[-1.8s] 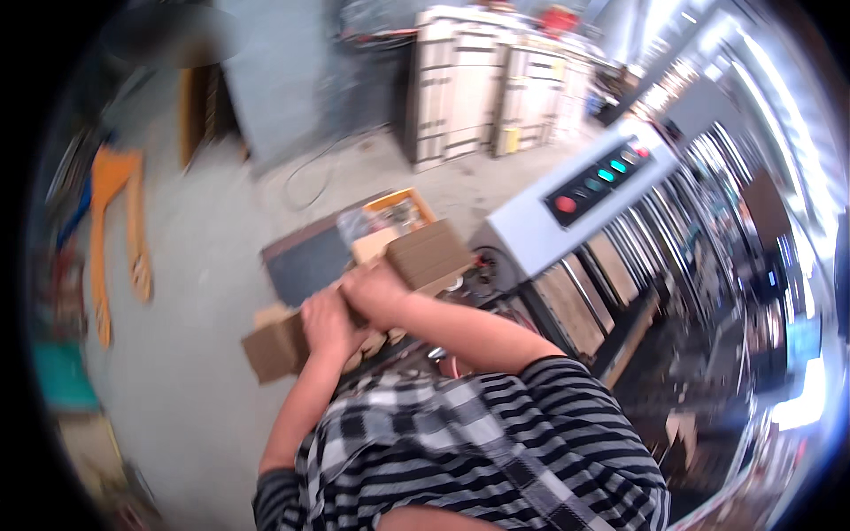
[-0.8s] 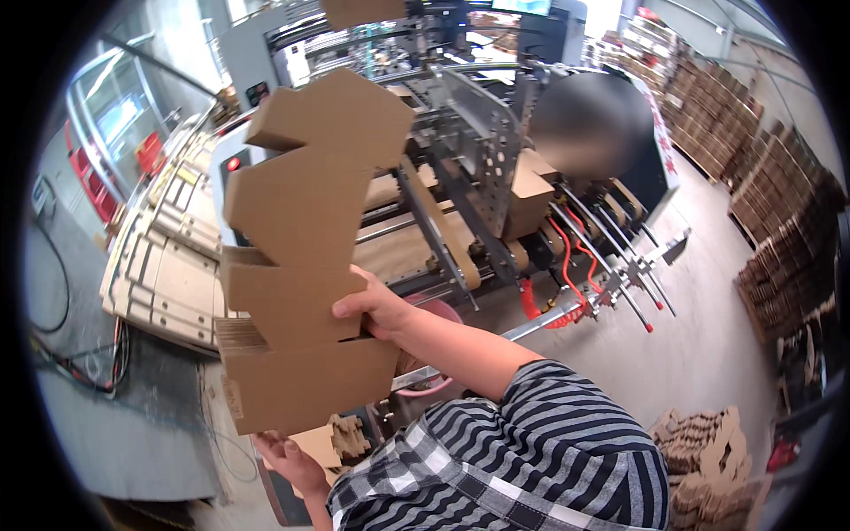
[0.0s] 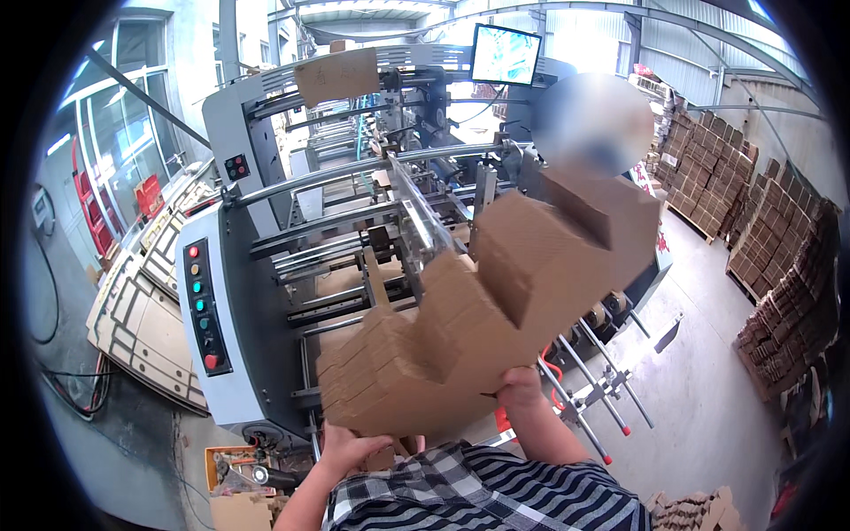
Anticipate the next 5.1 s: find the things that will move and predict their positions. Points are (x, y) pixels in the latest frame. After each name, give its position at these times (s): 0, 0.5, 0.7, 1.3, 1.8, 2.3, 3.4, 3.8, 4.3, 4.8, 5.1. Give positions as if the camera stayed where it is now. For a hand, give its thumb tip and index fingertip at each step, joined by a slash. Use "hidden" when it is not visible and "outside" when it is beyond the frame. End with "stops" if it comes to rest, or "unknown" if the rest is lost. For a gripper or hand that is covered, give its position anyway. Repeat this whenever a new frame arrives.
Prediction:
stack of die-cut brown cardboard box blanks: (485, 319) (555, 315) (560, 324) (555, 326) (552, 323) (548, 320) (562, 315) (557, 314) (564, 316) (558, 317) (554, 325)
left hand: (392, 440)/(376, 404) (456, 400)/(444, 346) (467, 391)/(458, 341) (475, 381)/(467, 344) (477, 375)/(468, 345) (477, 367)/(467, 341) (477, 371)/(449, 315) (488, 356)/(437, 291) (484, 367)/(440, 301) (484, 365)/(440, 298) (490, 350)/(454, 307)
right hand: (507, 385)/(497, 351) (570, 354)/(559, 327) (578, 354)/(567, 333) (576, 351)/(568, 335) (574, 347)/(563, 335) (573, 340)/(561, 330) (589, 347)/(571, 327) (585, 355)/(570, 327) (585, 370)/(575, 341) (583, 366)/(574, 337) (580, 355)/(568, 335)

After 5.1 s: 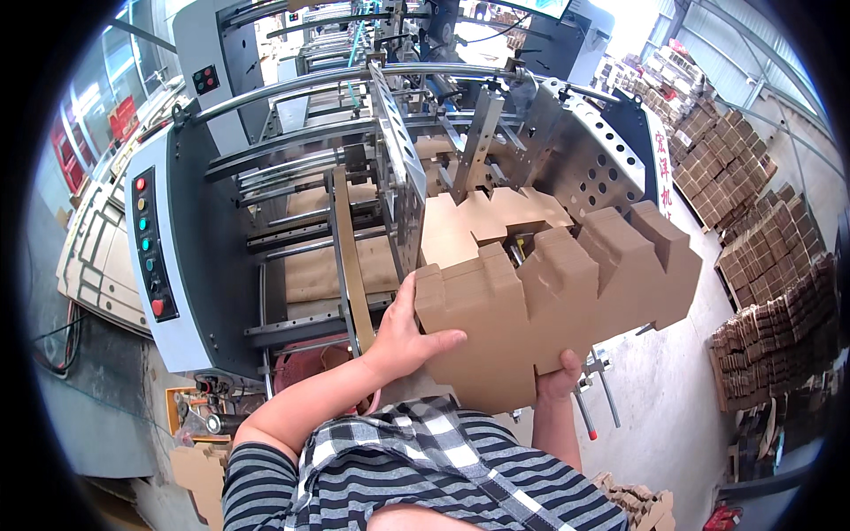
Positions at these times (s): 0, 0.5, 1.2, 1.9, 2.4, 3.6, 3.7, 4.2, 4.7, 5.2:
stack of die-cut brown cardboard box blanks: (547, 312) (532, 305) (538, 296) (546, 291) (529, 269) (507, 232) (507, 230) (502, 217) (492, 200) (484, 196)
left hand: (462, 335)/(425, 268) (456, 314)/(430, 289) (459, 310)/(434, 287) (426, 352)/(429, 325) (386, 372)/(388, 358) (376, 392)/(378, 378) stops
right hand: (569, 352)/(559, 320) (567, 342)/(548, 312) (567, 331)/(546, 310) (582, 319)/(560, 296) (570, 291)/(549, 277) (543, 237)/(527, 237) (540, 233)/(525, 233) (528, 220)/(515, 224) (512, 204)/(501, 210) (498, 200)/(491, 206)

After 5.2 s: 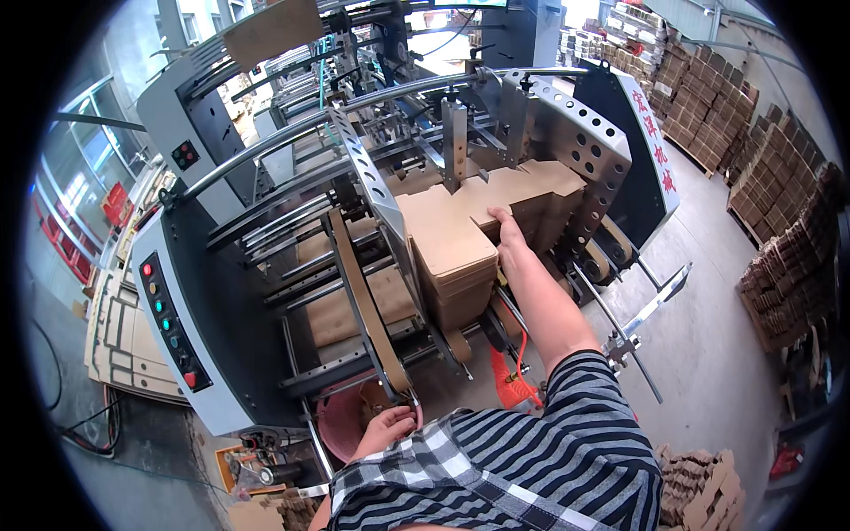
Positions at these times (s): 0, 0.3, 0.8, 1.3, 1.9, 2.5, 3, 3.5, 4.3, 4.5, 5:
right hand: (489, 206)/(484, 214) (489, 208)/(486, 214) (489, 209)/(480, 221) (483, 217)/(489, 239) (573, 186)/(570, 209) (559, 171)/(564, 188) (560, 168)/(568, 182) (557, 180)/(563, 188) (556, 196)/(558, 193) (556, 198)/(558, 191) (537, 218)/(538, 218)

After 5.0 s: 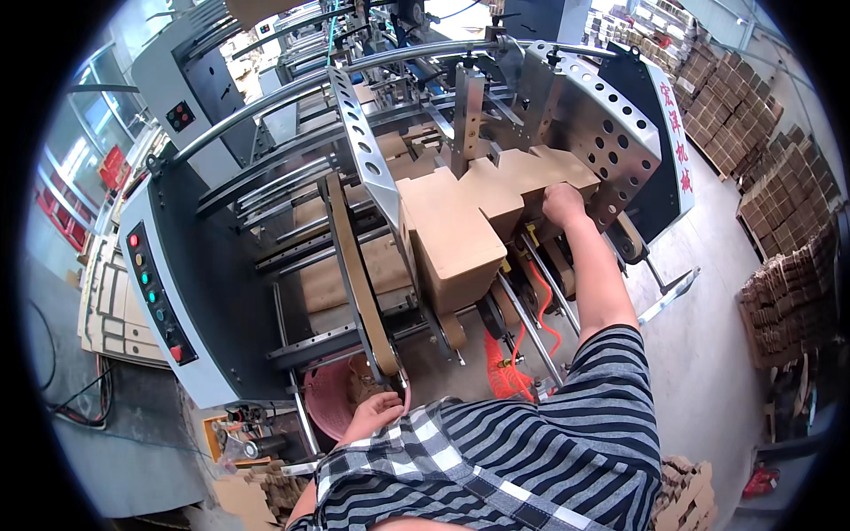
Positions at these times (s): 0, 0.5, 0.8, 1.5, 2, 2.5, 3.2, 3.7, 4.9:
right hand: (548, 202)/(548, 201) (550, 201)/(549, 201) (543, 203)/(541, 201) (480, 286)/(488, 290) (473, 283)/(481, 286) (509, 259)/(513, 264) (507, 227)/(512, 228) (572, 225)/(573, 224) (580, 206)/(579, 204)

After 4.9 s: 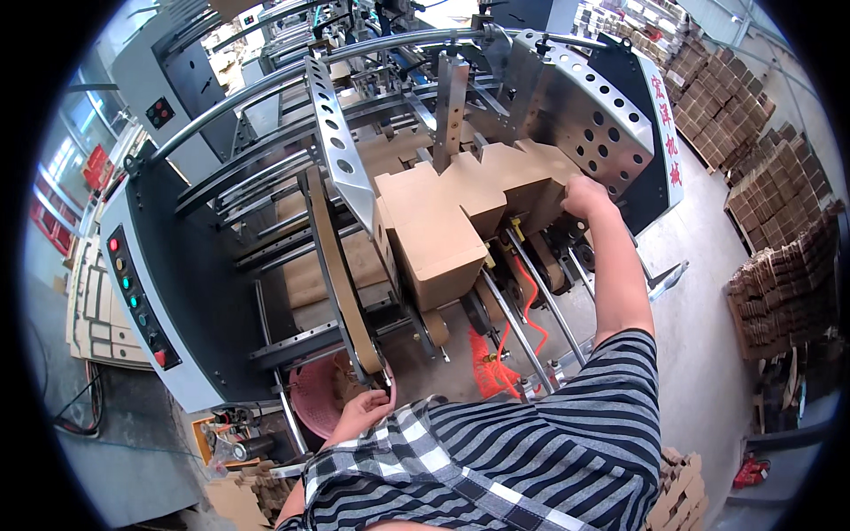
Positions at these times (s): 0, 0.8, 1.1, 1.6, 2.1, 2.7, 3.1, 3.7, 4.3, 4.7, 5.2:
right hand: (570, 201)/(570, 199) (534, 201)/(532, 200) (526, 208)/(525, 205) (475, 296)/(479, 296) (471, 279)/(477, 283) (486, 280)/(488, 281) (496, 224)/(498, 226) (565, 207)/(566, 205) (478, 239)/(477, 231) (358, 250)/(370, 193) (374, 197)/(360, 167)

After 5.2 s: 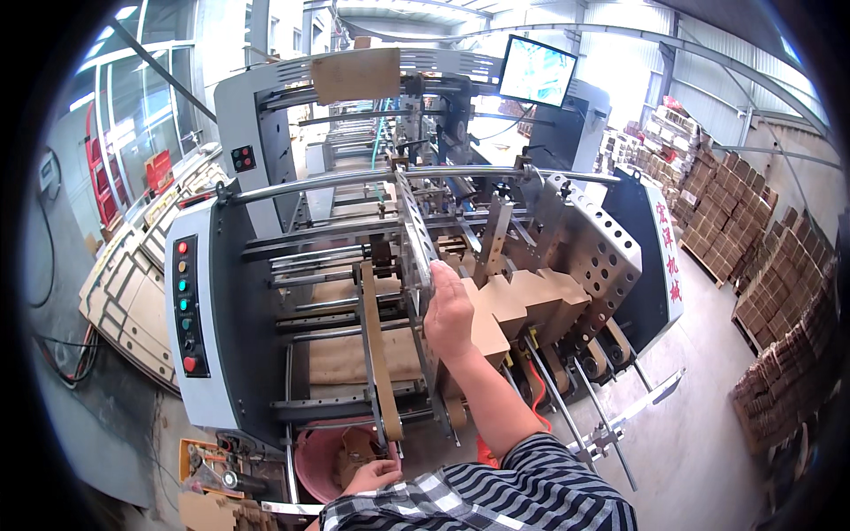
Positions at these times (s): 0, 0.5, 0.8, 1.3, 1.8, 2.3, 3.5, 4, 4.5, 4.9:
left hand: (399, 473)/(395, 465) (363, 489)/(359, 477) (329, 510)/(324, 497) outside/(262, 522) outside/(216, 530) outside stops
right hand: (439, 288)/(436, 265) (432, 275)/(445, 244) (484, 424)/(562, 459) (460, 241)/(469, 233) (472, 231)/(483, 211) (470, 235)/(488, 215) unknown

